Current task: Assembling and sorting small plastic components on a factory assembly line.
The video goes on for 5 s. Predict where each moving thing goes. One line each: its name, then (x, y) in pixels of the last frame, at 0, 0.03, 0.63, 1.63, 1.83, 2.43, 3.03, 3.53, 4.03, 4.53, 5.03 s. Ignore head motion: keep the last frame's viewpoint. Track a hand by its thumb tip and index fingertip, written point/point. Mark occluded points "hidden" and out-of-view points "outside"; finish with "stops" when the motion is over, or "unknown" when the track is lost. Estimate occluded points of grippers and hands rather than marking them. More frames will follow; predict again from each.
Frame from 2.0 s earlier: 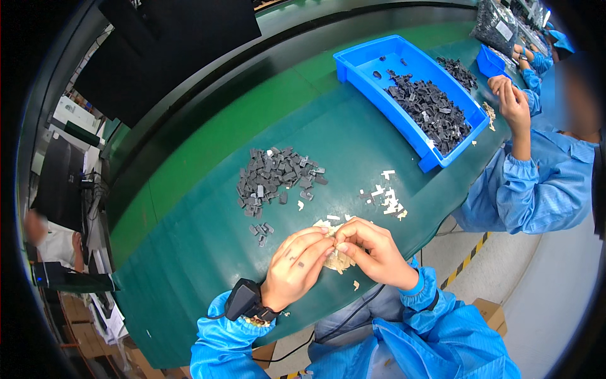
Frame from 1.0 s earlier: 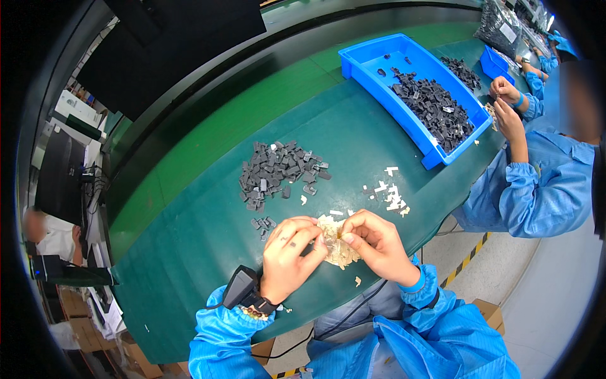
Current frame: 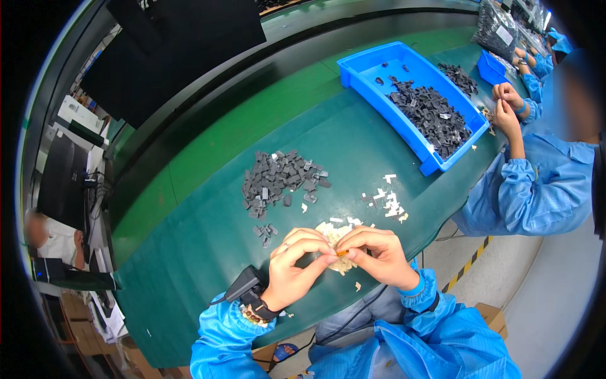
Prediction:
small black adhesive strip with amber film: (342, 253) (341, 254) (343, 259) (341, 248) (340, 248) (340, 248) (342, 256) (342, 265) (337, 270) (333, 279) (343, 271)
left hand: (333, 255)/(328, 250) (333, 256)/(328, 250) (338, 260)/(332, 252) (333, 252)/(330, 248) (333, 253)/(331, 248) (329, 252)/(327, 247) (333, 263)/(332, 259) (332, 261)/(332, 256) (333, 270)/(332, 263) (327, 282)/(328, 272) (332, 269)/(330, 264)
right hand: (344, 253)/(337, 247) (343, 253)/(337, 247) (344, 253)/(344, 252) (348, 248)/(347, 243) (347, 247)/(348, 241) (346, 246)/(347, 240) (347, 255)/(348, 251) (343, 259)/(345, 253) (339, 268)/(342, 261) (337, 276)/(334, 272) (344, 266)/(344, 260)

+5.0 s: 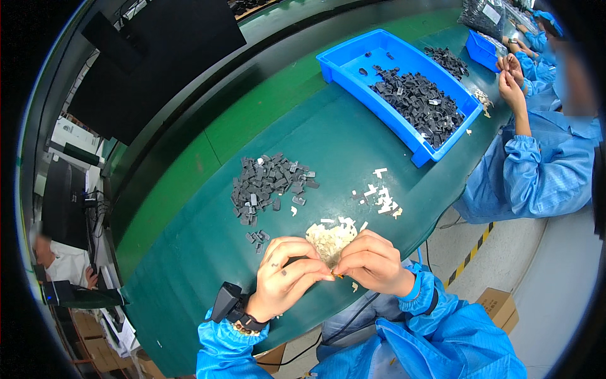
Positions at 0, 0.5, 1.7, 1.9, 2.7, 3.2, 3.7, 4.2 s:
small black adhesive strip with amber film: (338, 276) (337, 276) (345, 232) (344, 232) (338, 233) (338, 236) stops
small dark gray plastic cover: (299, 200) (299, 200) (299, 200) (302, 205) (316, 231) (324, 240) stops
left hand: (328, 275)/(324, 270) (329, 275)/(324, 268) (296, 214)/(293, 200) (298, 211)/(296, 202) (310, 237)/(312, 231) stops
right hand: (339, 270)/(338, 265) (340, 271)/(339, 266) (348, 234)/(349, 228) (347, 234)/(348, 228) (341, 236)/(340, 231) (336, 243)/(335, 236) stops

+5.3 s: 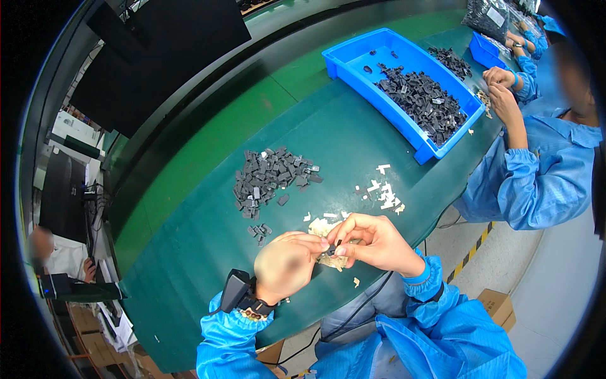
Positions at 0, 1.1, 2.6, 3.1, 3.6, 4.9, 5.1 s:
small dark gray plastic cover: (330, 250) (352, 237) hidden hidden hidden hidden hidden
left hand: (319, 244)/(305, 256) (337, 240)/(321, 230) (341, 246)/(322, 222) (347, 238)/(336, 220) (350, 228)/(338, 216) (339, 243)/(330, 227) (340, 242)/(330, 227)
right hand: (336, 250)/(335, 237) (360, 242)/(366, 232) (414, 168)/(420, 154) (386, 187)/(384, 176) (396, 177)/(396, 171) (397, 201)/(394, 193) (395, 211)/(391, 203)

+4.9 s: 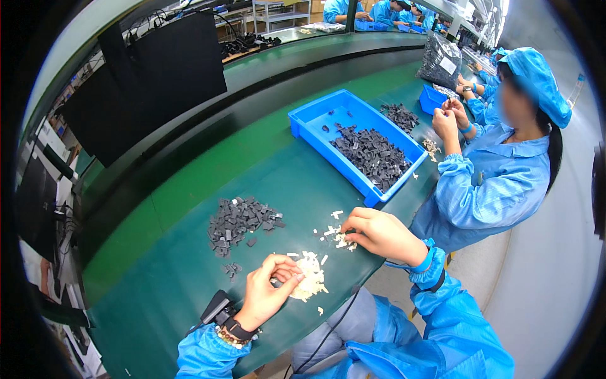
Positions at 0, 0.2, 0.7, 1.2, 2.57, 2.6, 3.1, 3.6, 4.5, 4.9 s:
small black adhesive strip: hidden hidden hidden (343, 240) (304, 272) (303, 273) (298, 270) (299, 270) (298, 267) (296, 263)
right hand: (351, 239)/(348, 232) (350, 248)/(346, 241) (349, 246)/(348, 236) (350, 243)/(353, 236) (309, 273)/(308, 271) (307, 274)/(308, 271) (306, 272)/(304, 266) (305, 276)/(305, 270) (305, 272)/(305, 265) (314, 262)/(315, 258)

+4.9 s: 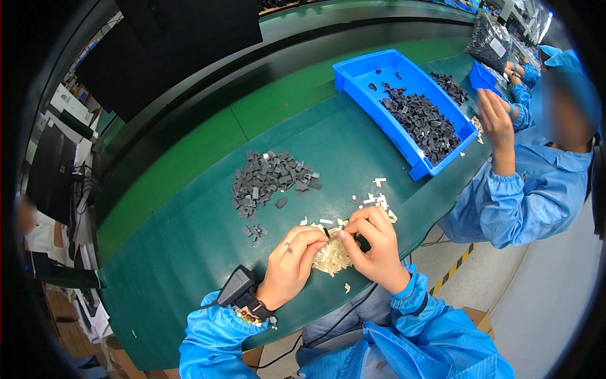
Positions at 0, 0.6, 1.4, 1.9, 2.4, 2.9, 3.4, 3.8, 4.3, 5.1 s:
small black adhesive strip: (327, 233) (348, 226) hidden hidden hidden hidden hidden hidden (332, 240) (345, 219)
left hand: (318, 242)/(321, 237) (339, 240)/(339, 233) (350, 230)/(340, 225) (348, 230)/(335, 223) (348, 230)/(337, 224) (348, 230)/(337, 224) (348, 231)/(334, 223) (348, 233)/(334, 225) (333, 247)/(327, 241) (283, 207)/(283, 196)
right hand: (346, 233)/(348, 229) (355, 232)/(356, 230) (351, 225)/(355, 221) (347, 225)/(351, 221) (346, 226)/(351, 222) (345, 227)/(350, 221) (346, 226)/(349, 221) (345, 228)/(349, 224) (338, 244)/(340, 240) (346, 227)/(348, 226)

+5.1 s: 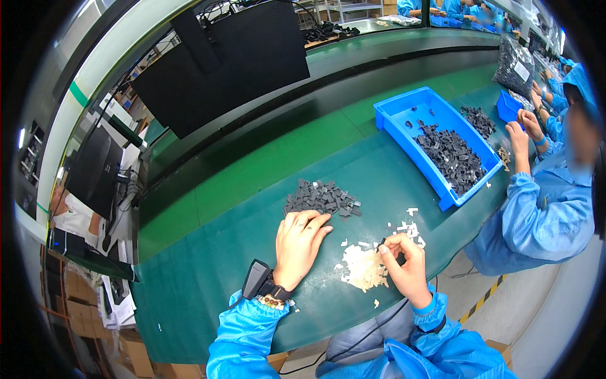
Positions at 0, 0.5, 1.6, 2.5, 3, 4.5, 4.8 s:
small black adhesive strip: (382, 243) (382, 243) (383, 249) (368, 262) (368, 261) hidden (364, 262)
small dark gray plastic cover: (326, 229) (327, 231) (357, 259) (361, 266) (360, 266) hidden (356, 267)
left hand: (328, 229)/(329, 220) (330, 234)/(330, 224) (354, 264)/(355, 253) (354, 271)/(349, 267) (356, 272)/(348, 268) (349, 266)/(343, 266) (351, 272)/(348, 267)
right hand: (382, 250)/(384, 249) (380, 251)/(382, 250) (380, 255)/(379, 255) (369, 267)/(370, 266) (368, 266)/(369, 266) (366, 264)/(368, 263) (364, 268)/(365, 266)

